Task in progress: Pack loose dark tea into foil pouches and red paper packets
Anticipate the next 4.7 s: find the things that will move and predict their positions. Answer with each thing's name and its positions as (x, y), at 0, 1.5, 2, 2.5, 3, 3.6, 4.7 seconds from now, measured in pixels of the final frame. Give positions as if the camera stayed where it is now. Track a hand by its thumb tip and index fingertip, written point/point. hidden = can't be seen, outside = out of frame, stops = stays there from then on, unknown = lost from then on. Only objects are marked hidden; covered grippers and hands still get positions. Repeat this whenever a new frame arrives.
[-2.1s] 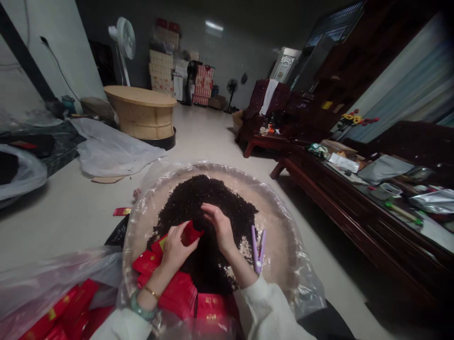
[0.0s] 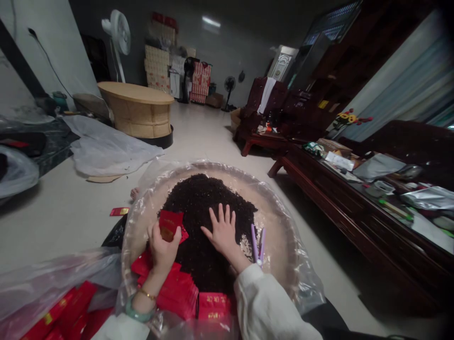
red foil tea pouch with gold label: (170, 226) (170, 225) (170, 225) (182, 227) (185, 229) stops
left hand: (176, 226)/(166, 221) (178, 225)/(167, 220) (178, 225)/(167, 220) (188, 229)/(178, 219) (190, 231)/(181, 219) stops
right hand: (202, 227)/(210, 208) (204, 252)/(205, 223) (193, 268)/(196, 254) (197, 242)/(206, 237) (227, 205)/(218, 203) (196, 228)/(198, 222) (231, 199)/(222, 206)

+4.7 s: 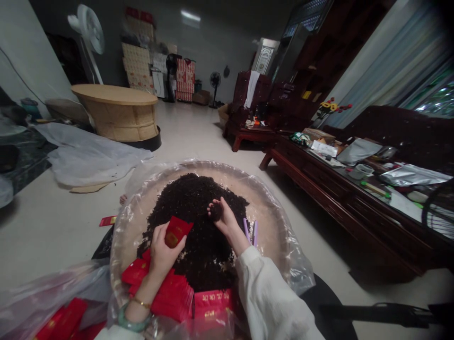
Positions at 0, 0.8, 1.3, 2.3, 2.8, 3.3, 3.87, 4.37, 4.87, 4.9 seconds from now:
red foil tea pouch with gold label: (177, 232) (183, 234) (181, 235) (194, 247) (193, 247) (193, 247) (192, 247) (192, 253) (192, 261) (191, 260)
left hand: (182, 234)/(173, 223) (187, 238)/(180, 224) (187, 237)/(179, 223) (198, 254)/(196, 247) (197, 255)/(196, 243) (197, 255)/(196, 241) (198, 253)/(195, 242) (199, 254)/(195, 243) (198, 260)/(199, 247) (198, 260)/(199, 247)
right hand: (220, 196)/(213, 204) (220, 196)/(200, 200) (194, 215)/(191, 214) (198, 219)/(215, 227) (190, 246)/(193, 239) (189, 245)/(197, 242) (197, 220)/(215, 226) (182, 228)/(193, 231) (181, 231)/(192, 235) (180, 231)/(189, 234)

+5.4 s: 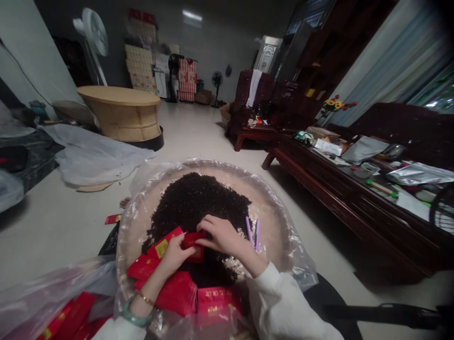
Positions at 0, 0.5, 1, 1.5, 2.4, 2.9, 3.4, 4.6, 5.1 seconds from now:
red foil tea pouch with gold label: (194, 247) (197, 248) (196, 256) (186, 248) (188, 256) (187, 259) (187, 258) stops
purple handheld heat sealer: (253, 234) (253, 234) (253, 234) (252, 238) (202, 233) (196, 232) (198, 232) (200, 232) (213, 221)
left hand: (199, 247)/(197, 239) (201, 250)/(197, 237) (196, 237)/(192, 240) (197, 240)/(196, 234) (201, 251)/(202, 244) (197, 239)/(202, 243) (185, 226)/(204, 243) stops
right hand: (196, 243)/(198, 233) (201, 249)/(208, 249) (194, 230)/(199, 230) (238, 221)/(244, 210) (205, 240)/(201, 226) (199, 235)/(193, 234) (200, 234)/(194, 235) (202, 235)/(198, 232) (215, 225)/(213, 218)

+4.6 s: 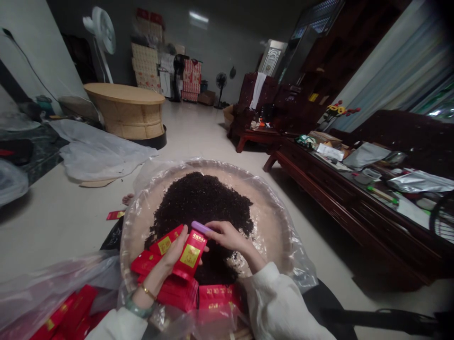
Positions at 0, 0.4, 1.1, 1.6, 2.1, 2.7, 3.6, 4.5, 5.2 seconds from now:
red foil tea pouch with gold label: (166, 244) (166, 244) (166, 244) (166, 244) (174, 237) (183, 231) (198, 239) (195, 243) (192, 240)
purple handheld heat sealer: (204, 230) (216, 220) (253, 238) stops
left hand: (189, 225)/(204, 238) (191, 226)/(205, 243) (195, 230)/(206, 247) (197, 230)/(206, 243) unknown
right hand: (205, 233)/(201, 230) (218, 223)/(216, 217) (211, 221)/(211, 221) (198, 225)/(206, 237) (195, 198)/(187, 204) (193, 234)/(189, 220) (210, 224)/(203, 213) (201, 229)/(202, 227) (196, 242)/(194, 246)

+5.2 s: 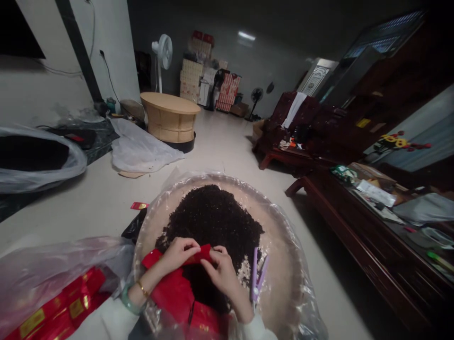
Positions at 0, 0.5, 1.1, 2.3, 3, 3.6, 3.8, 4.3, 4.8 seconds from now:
red foil tea pouch with gold label: (198, 255) (198, 251) (205, 238) (180, 213) (182, 214) (185, 217) stops
left hand: (200, 249)/(201, 254) (202, 238)/(205, 242) (200, 245)/(209, 227) (184, 217)/(176, 208) (186, 217)/(178, 209) (189, 221)/(183, 211) stops
right hand: (201, 259)/(198, 262) (203, 246)/(195, 255) (210, 230)/(197, 235) (181, 246)/(187, 223) (186, 249)/(192, 243) (218, 219)/(215, 216) (222, 227)/(226, 214) (195, 236)/(198, 227) (198, 228)/(204, 230)

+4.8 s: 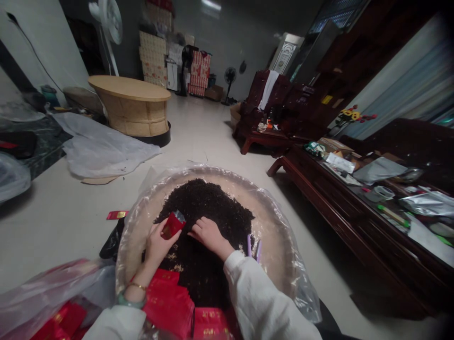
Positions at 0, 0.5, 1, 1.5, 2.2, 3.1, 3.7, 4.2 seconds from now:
red foil tea pouch with gold label: (173, 226) (178, 229) (190, 235) (189, 237) (182, 232) stops
left hand: (178, 229)/(170, 219) (182, 233)/(175, 221) (192, 241)/(189, 227) (191, 241)/(189, 227) (187, 235)/(180, 224) stops
right hand: (188, 233)/(194, 232) (234, 206)/(227, 207) (232, 207)/(214, 202) (217, 208)/(196, 207) (213, 273)/(209, 243) (193, 258)/(195, 246) (190, 252)/(189, 242) (188, 257)/(194, 247)

